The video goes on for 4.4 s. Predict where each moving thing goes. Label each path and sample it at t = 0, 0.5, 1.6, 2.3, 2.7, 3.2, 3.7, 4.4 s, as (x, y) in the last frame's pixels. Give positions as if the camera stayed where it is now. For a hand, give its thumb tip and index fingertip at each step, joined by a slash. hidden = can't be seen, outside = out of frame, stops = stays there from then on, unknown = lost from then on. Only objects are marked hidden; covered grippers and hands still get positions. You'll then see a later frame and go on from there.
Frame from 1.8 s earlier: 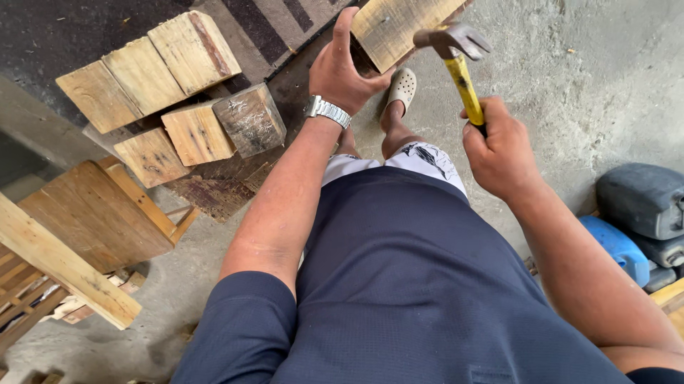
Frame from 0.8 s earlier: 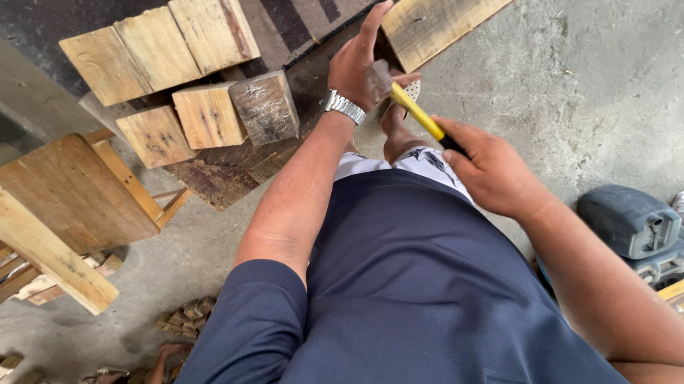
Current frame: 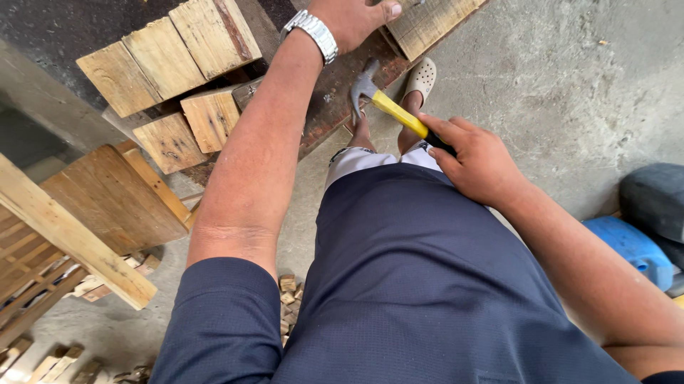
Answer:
claw hammer with yellow and black handle: (393, 109) (386, 93) (405, 97) (486, 53) (474, 40) (476, 48) (499, 42) (524, 56)
left hand: (396, 8)/(378, 8) (393, 6)/(374, 21) (393, 8)/outside (397, 7)/outside (402, 4)/outside (408, 3)/outside (388, 18)/outside (395, 14)/outside
right hand: (435, 153)/(423, 113) (419, 138)/(412, 98) (437, 148)/(432, 110) (492, 119)/(499, 90) (484, 101)/(491, 86) (490, 106)/(500, 98) (503, 109)/(507, 105) (510, 117)/(509, 120)

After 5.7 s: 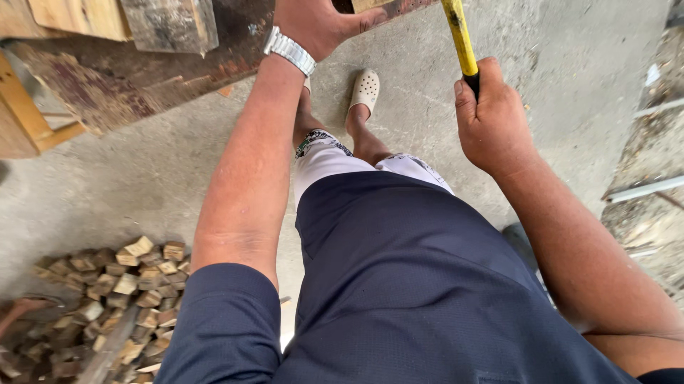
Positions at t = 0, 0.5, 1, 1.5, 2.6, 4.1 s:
claw hammer with yellow and black handle: (456, 21) (456, 8) outside outside outside (490, 126)
right hand: (460, 84)/(475, 82) (468, 72)/(481, 71) (524, 65)/(522, 62) (607, 59)/(581, 53) (515, 17)/(516, 49) (488, 164)/(489, 166)

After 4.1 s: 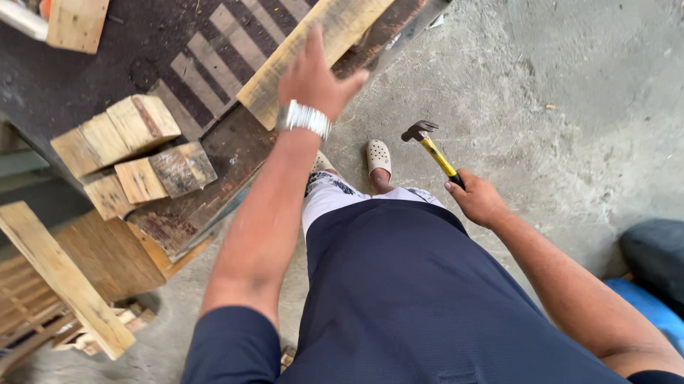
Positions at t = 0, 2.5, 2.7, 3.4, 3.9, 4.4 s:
claw hammer with yellow and black handle: (436, 155) hidden hidden (535, 32) (540, 30) (530, 35)
left hand: (363, 77)/(313, 28) (350, 65)/(312, 15) (345, 70)/(308, 15) (344, 70)/(304, 16) (345, 69)/(302, 19) (341, 70)/(298, 21)

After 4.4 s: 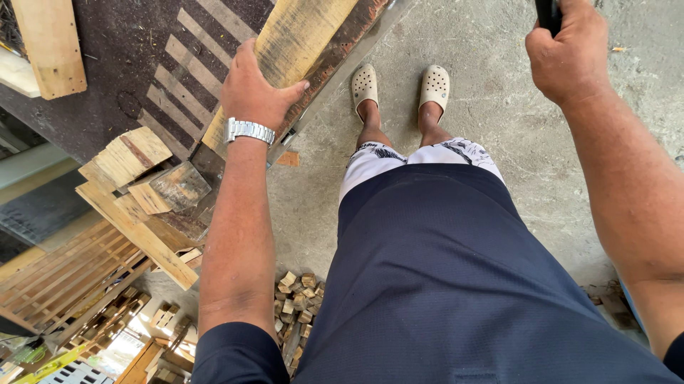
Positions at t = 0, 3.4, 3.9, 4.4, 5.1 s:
claw hammer with yellow and black handle: (547, 13) (315, 115) (323, 111) (437, 169) (497, 218)
right hand: (552, 39)/(546, 29) (357, 150)/(344, 123) (356, 149)/(344, 121) (466, 207)/(462, 183) (501, 238)/(504, 217)

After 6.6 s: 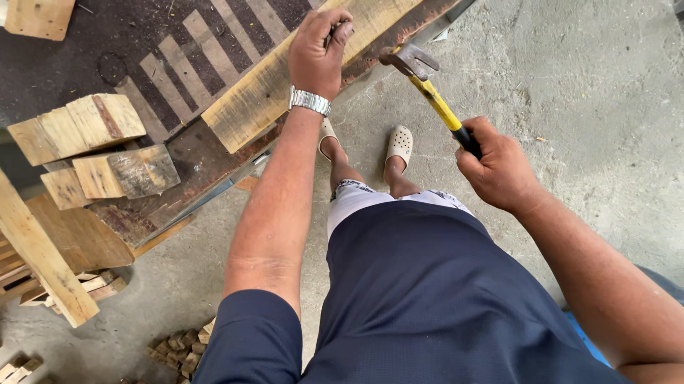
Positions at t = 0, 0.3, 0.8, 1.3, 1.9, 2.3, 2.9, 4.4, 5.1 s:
claw hammer with yellow and black handle: (435, 98) (427, 77) (410, 64) (442, 62) (456, 94) (443, 84) (415, 60) (587, 71) (512, 39)
bunch of dark nails: (330, 34) (344, 38) (346, 44) hidden hidden hidden hidden hidden hidden
left hand: (350, 26)/(347, 19) (356, 33)/(351, 25) (359, 36)/(354, 30) (365, 45)/(344, 13) (355, 68)/(326, 18) (357, 66)/(324, 17) unknown
right hand: (462, 152)/(463, 135) (447, 128)/(458, 113) (430, 112)/(440, 102) (453, 113)/(459, 115) (465, 138)/(471, 140) (457, 129)/(464, 126) (440, 104)/(448, 103) (455, 99)/(463, 90) (450, 88)/(459, 97)

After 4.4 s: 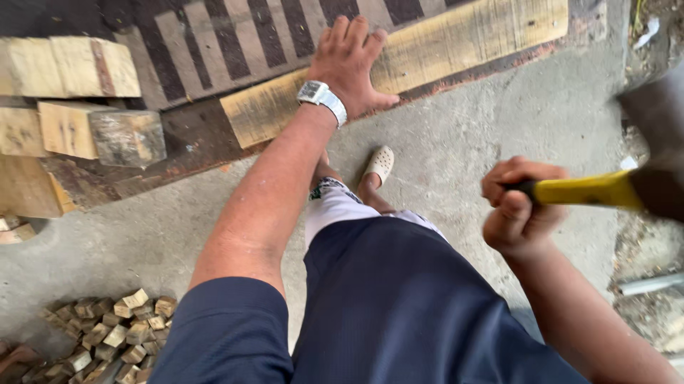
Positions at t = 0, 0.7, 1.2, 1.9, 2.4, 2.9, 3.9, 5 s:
claw hammer with yellow and black handle: (598, 190) (542, 137) (445, 122) (440, 111) (439, 114) (443, 111) (441, 109) (437, 100)
bunch of dark nails: hidden hidden hidden (334, 81) (348, 66) (374, 66) (372, 68) (333, 64)
left hand: (391, 101)/(379, 33) (395, 106)/(382, 38) (400, 104)/(386, 33) (328, 56)/(339, 55) (357, 65)/(369, 68) (388, 64)/(392, 59) (381, 65)/(383, 62) (331, 65)/(333, 29)
right hand: (483, 172)/(487, 162) (478, 158)/(480, 166) (451, 159)/(462, 166) (444, 148)/(449, 156) (441, 151)/(444, 153) (446, 154)/(444, 167) (450, 151)/(454, 151) (445, 144)/(440, 142)

